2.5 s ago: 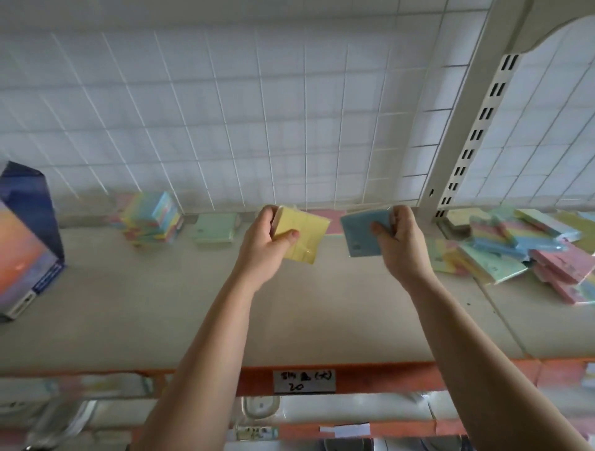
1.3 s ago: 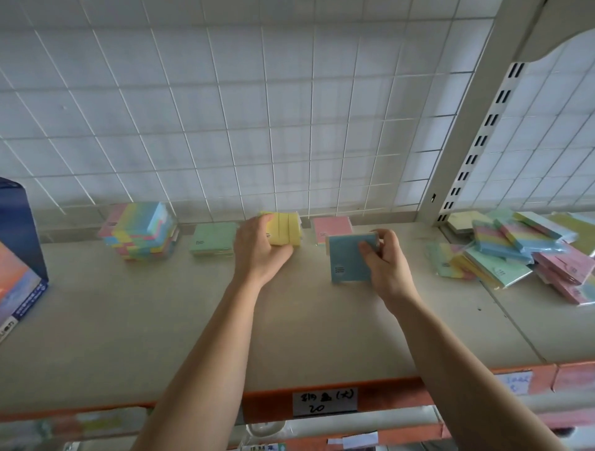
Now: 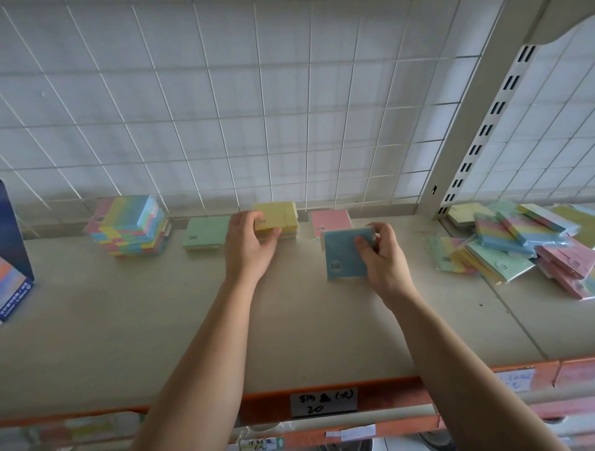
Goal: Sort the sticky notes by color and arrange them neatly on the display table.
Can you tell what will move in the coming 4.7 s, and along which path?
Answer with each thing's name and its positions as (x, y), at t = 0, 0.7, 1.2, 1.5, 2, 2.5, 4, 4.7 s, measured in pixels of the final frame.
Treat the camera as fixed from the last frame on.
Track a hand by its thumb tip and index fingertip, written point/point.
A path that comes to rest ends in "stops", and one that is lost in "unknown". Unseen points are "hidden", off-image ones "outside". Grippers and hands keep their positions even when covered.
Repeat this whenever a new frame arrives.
blue sticky note pad: (350, 253) (373, 249) (390, 248) (390, 238) (378, 222) stops
striped pad (yellow, green, pink, blue): (550, 219) (550, 219) (550, 219) (550, 219) (550, 219) (550, 219) (549, 216) outside
left hand: (274, 231)/(262, 217) (302, 236)/(302, 220) (350, 253)/(348, 238) (342, 254)/(342, 241) (333, 252)/(333, 243) (339, 252)/(338, 241) (529, 223)/(515, 217) (543, 242)/(520, 208)
right hand: (359, 236)/(363, 232) (378, 231)/(390, 221) (379, 269)/(393, 238) (386, 252)/(393, 240) (393, 236)/(389, 225) (393, 233)/(387, 218) (554, 221)/(575, 215) outside

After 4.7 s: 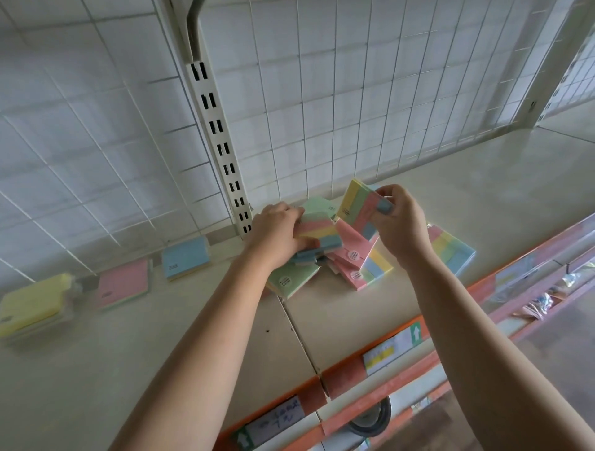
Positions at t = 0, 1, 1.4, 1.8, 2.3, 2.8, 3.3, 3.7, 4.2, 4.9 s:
striped pad (yellow, green, pink, blue): (364, 208) (282, 231) (166, 270) (37, 318) outside outside outside outside outside hidden
striped pad (green, pink, yellow, blue): (316, 232) (234, 249) (111, 296) outside outside outside outside outside outside outside
left hand: (320, 242)/(303, 210) (225, 248)/(225, 232) (95, 298)/(97, 279) outside outside outside outside outside outside outside
right hand: (378, 209)/(374, 194) (287, 225)/(289, 216) (172, 264)/(174, 251) (50, 309)/(51, 297) outside outside outside outside outside outside

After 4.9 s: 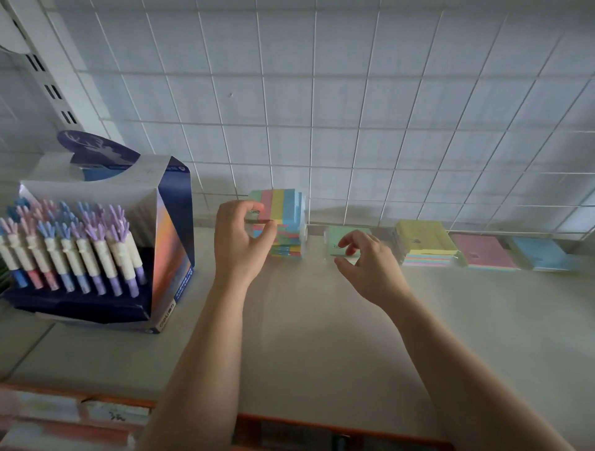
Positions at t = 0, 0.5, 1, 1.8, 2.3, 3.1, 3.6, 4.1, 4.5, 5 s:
left hand: (269, 224)/(262, 209) (278, 240)/(254, 199) (264, 240)/(253, 210) (278, 216)/(252, 196) (282, 209)/(262, 189) (579, 278)/(552, 260) outside outside outside outside
right hand: (338, 258)/(341, 247) (337, 259)/(340, 250) (339, 259)/(341, 249) (341, 258)/(343, 248) (359, 246)/(360, 236) outside outside outside outside outside

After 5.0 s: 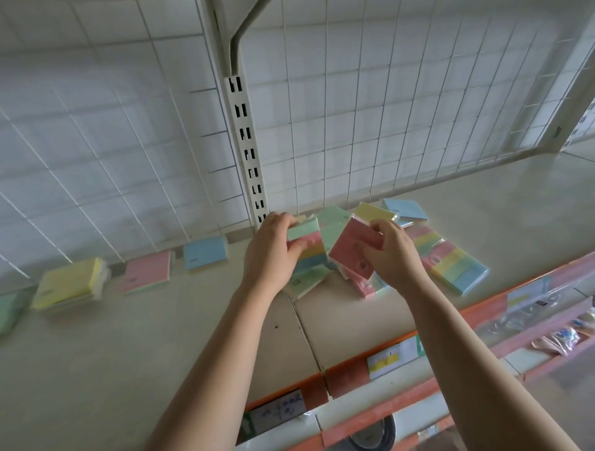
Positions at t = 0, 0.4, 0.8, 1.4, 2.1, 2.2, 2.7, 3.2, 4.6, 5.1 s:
striped pad (green, pink, yellow, blue): (306, 244) (251, 249) (154, 257) (50, 294) (44, 304) (46, 304) (51, 302) (53, 297) outside outside
pink sticky note pad: (356, 246) (313, 225) (224, 237) (145, 264) (141, 273) (140, 272) (145, 267) stops
left hand: (312, 236)/(296, 222) (254, 234)/(239, 237) (143, 243)/(134, 247) (19, 286)/(15, 284) (16, 293)/(10, 295) (15, 292)/(13, 295) (17, 293)/(15, 294) (10, 295)/(9, 289) outside outside
right hand: (360, 245)/(367, 235) (317, 227)/(321, 193) (231, 234)/(236, 236) (152, 254)/(146, 263) (138, 290)/(149, 273) (135, 288)/(147, 273) (145, 280)/(151, 266) (134, 283)/(144, 263) outside outside

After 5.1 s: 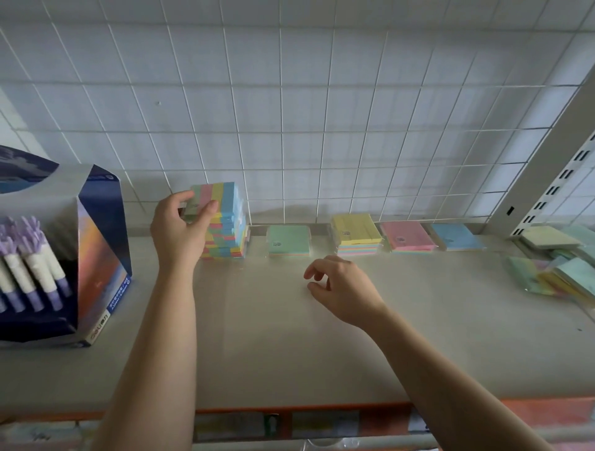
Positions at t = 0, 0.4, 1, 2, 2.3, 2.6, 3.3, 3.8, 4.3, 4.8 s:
green sticky note pad: (581, 275) (581, 275) (581, 275) (581, 275) outside (591, 279) (594, 275) (519, 262) (419, 259) (312, 267)
green sticky note pad: outside outside outside outside outside outside outside (564, 245) (461, 252) (358, 250)
left hand: (213, 201)/(193, 193) (205, 203)/(189, 191) (258, 208)/(248, 192) (557, 262)/(547, 245) outside/(584, 257) outside/(578, 248) outside (541, 270)/(525, 244) (437, 257)/(414, 241) (324, 263)/(305, 248)
right hand: (312, 283)/(307, 278) (312, 283)/(306, 279) (352, 270)/(346, 265) outside/(589, 262) outside outside outside (582, 237)/(585, 241) (480, 240)/(477, 247) (374, 239)/(366, 236)

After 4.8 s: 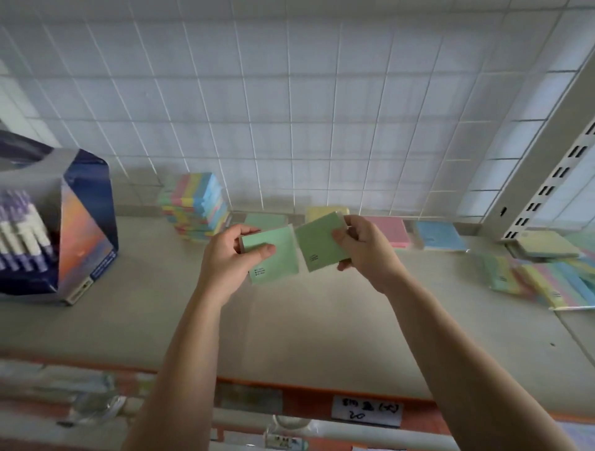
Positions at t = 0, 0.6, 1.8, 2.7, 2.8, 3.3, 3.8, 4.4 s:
green sticky note pad: (270, 254) (228, 261) (234, 267) (265, 224) (266, 224) (260, 219) stops
green sticky note pad: (323, 241) (263, 230) (266, 223) hidden hidden hidden hidden hidden
left hand: (276, 250)/(262, 235) (233, 257)/(225, 241) (239, 265)/(231, 248) (258, 224)/(254, 222) (258, 227)/(258, 221) (253, 233)/(254, 216) (254, 232)/(255, 219) (322, 220)/(324, 214)
right hand: (337, 231)/(331, 227) (270, 240)/(273, 228) (282, 243)/(276, 229) (305, 260)/(307, 257) (305, 259)/(306, 257) (304, 258)/(306, 256) (303, 258)/(306, 255) (361, 248)/(360, 240)

